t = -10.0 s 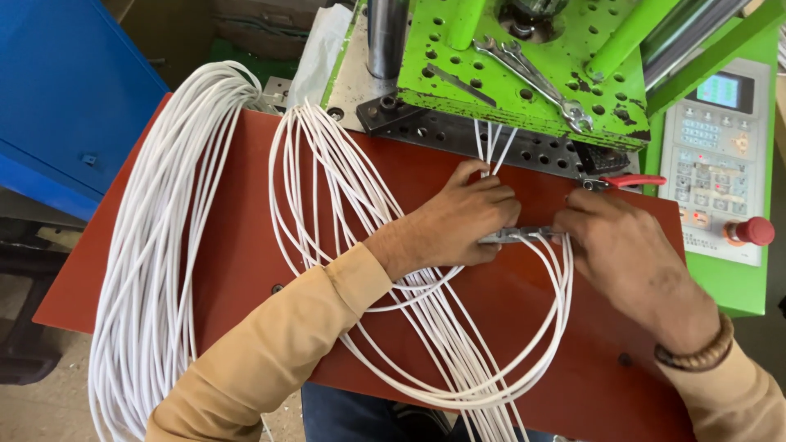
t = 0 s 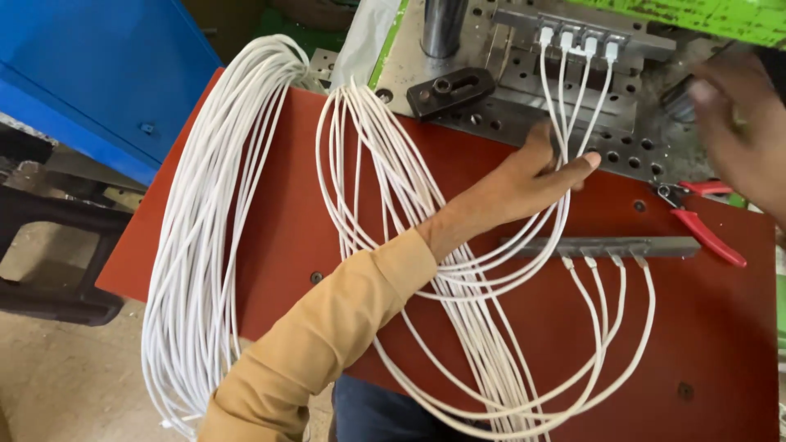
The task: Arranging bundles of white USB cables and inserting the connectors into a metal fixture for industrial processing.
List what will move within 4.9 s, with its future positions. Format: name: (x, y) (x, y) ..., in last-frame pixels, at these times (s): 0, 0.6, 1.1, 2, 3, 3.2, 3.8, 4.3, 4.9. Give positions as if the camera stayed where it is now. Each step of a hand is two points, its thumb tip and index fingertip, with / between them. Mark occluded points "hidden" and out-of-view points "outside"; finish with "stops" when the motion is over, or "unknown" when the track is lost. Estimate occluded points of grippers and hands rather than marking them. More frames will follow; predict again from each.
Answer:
slotted metal fixture bar: (602, 247) (602, 247) (602, 247) (602, 247) (558, 258) (562, 251) (586, 101) hidden hidden
slotted metal fixture bar: (583, 33) (570, 33) (509, 116) (552, 125) (519, 214) stops
bunch of four white USB cables: (473, 280) (467, 295) (440, 340) (301, 352) (284, 233) stops
bunch of four white USB cables: (504, 421) (504, 421) (504, 421) (504, 421) (504, 421) (516, 413) (475, 326) (462, 283) (456, 284)
left hand: (592, 168)/(554, 124) (572, 169)/(579, 195) (548, 326)/(537, 370) outside outside (563, 419)/(513, 322) (567, 184)/(586, 218) (554, 111)/(573, 133) (550, 112)/(570, 134)
right hand: (729, 93)/(725, 68) (622, 24)/outside (580, 133)/(586, 156) (615, 171)/(629, 194) (641, 281)/(612, 244) (661, 287)/(633, 243) (633, 134)/(623, 101) (606, 90)/(605, 82) (613, 91)/(611, 76)

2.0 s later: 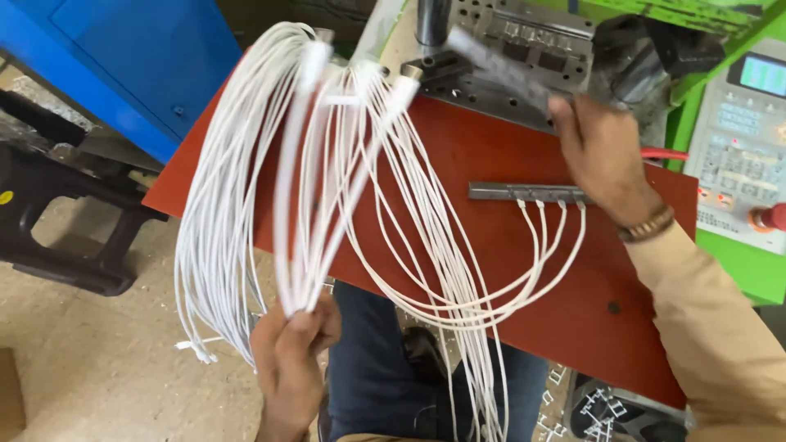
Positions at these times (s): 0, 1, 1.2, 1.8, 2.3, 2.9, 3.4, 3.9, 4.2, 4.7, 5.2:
slotted metal fixture bar: (537, 193) (518, 190) (519, 182) (542, 59) hidden hidden hidden hidden hidden hidden hidden
slotted metal fixture bar: (510, 74) (485, 140) stops
bunch of four white USB cables: (301, 289) (294, 160) stops
bunch of four white USB cables: (448, 317) (448, 317) (466, 292) (439, 238) (436, 224) (431, 230) (433, 234) (435, 236) (430, 235) (431, 252) (433, 251)
left hand: (311, 311)/(323, 322) (342, 359)/(360, 340) (494, 273)/(467, 221) (525, 125)/(541, 154) (519, 71)/(536, 90) (516, 72)/(534, 91) (524, 77)/(535, 95) (515, 72)/(514, 88) (511, 65)/(512, 87) (506, 63)/(510, 88) (500, 55)/(505, 90)
right hand: (551, 98)/(567, 121) (580, 197)/(557, 167) (594, 198)/(569, 160) (577, 79)/(566, 51) (568, 56)/(567, 49) (571, 55)/(568, 42) (552, 62)/(551, 58) (554, 72)/(530, 49) (556, 82)/(540, 39) (578, 91)/(563, 71) (515, 84)/(511, 45)

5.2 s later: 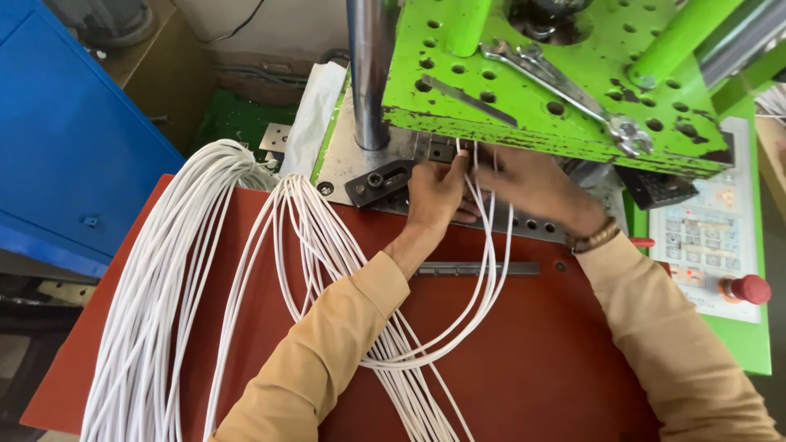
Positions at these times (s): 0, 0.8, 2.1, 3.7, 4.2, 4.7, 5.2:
bunch of four white USB cables: (411, 359) (404, 355) (405, 357) (406, 380) stops
long bundle of white cables: (393, 341) (393, 341) (393, 341) (393, 341) (393, 341) (393, 341) (419, 409)
right hand: (483, 177)/(474, 136) (532, 104)/(520, 98) (527, 104)/(517, 104) unknown

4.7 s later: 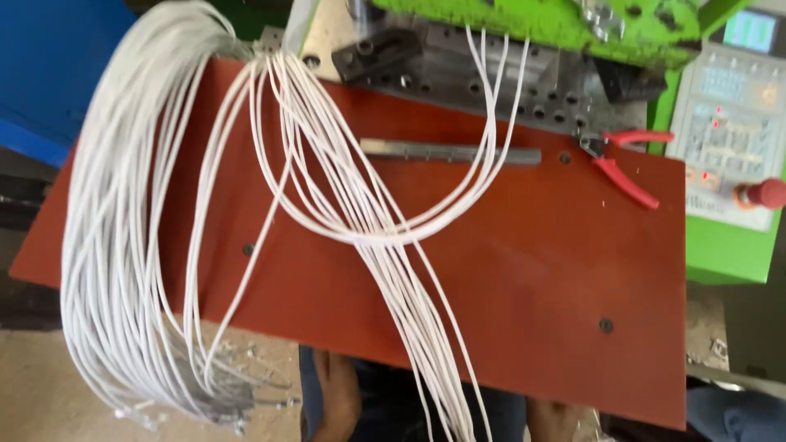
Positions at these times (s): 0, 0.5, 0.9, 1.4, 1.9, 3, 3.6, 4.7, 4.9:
bunch of four white USB cables: hidden hidden (399, 349) (407, 376) (434, 387) (386, 417) (371, 415) outside outside
long bundle of white cables: (368, 215) (388, 260) (404, 275) (420, 281) (414, 284) stops
left hand: (337, 344)/(333, 329) (436, 421)/(443, 405) (432, 434)/(433, 422) outside outside outside outside (640, 383)/(666, 377) (644, 392)/(674, 378)
right hand: (534, 396)/(549, 386) outside/(460, 422) outside outside/(503, 438) outside outside/(689, 418) outside/(691, 355) (632, 419)/(694, 417) (599, 412)/(658, 387)

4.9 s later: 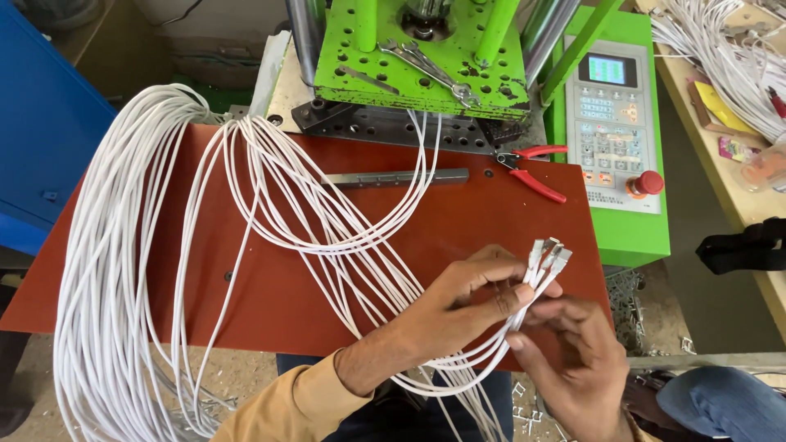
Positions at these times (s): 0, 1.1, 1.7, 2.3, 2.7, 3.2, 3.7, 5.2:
bunch of four white USB cables: (442, 378) (454, 407) (455, 404) (434, 395) (412, 388) (396, 387) (395, 388) (399, 357)
left hand: (529, 298)/(553, 290) (531, 288)/(549, 256) (470, 341)/(453, 351) (419, 365)/(400, 380) (397, 374)/(380, 380) (383, 383)/(362, 389) (381, 383)/(361, 391) (538, 300)/(552, 307)
right hand: (522, 340)/(555, 309) (484, 375)/(468, 358) (483, 318)/(473, 312) (468, 323)/(463, 317) (484, 309)/(478, 306) (490, 300)/(487, 300) (503, 296)/(505, 293) (604, 270)/(623, 234)

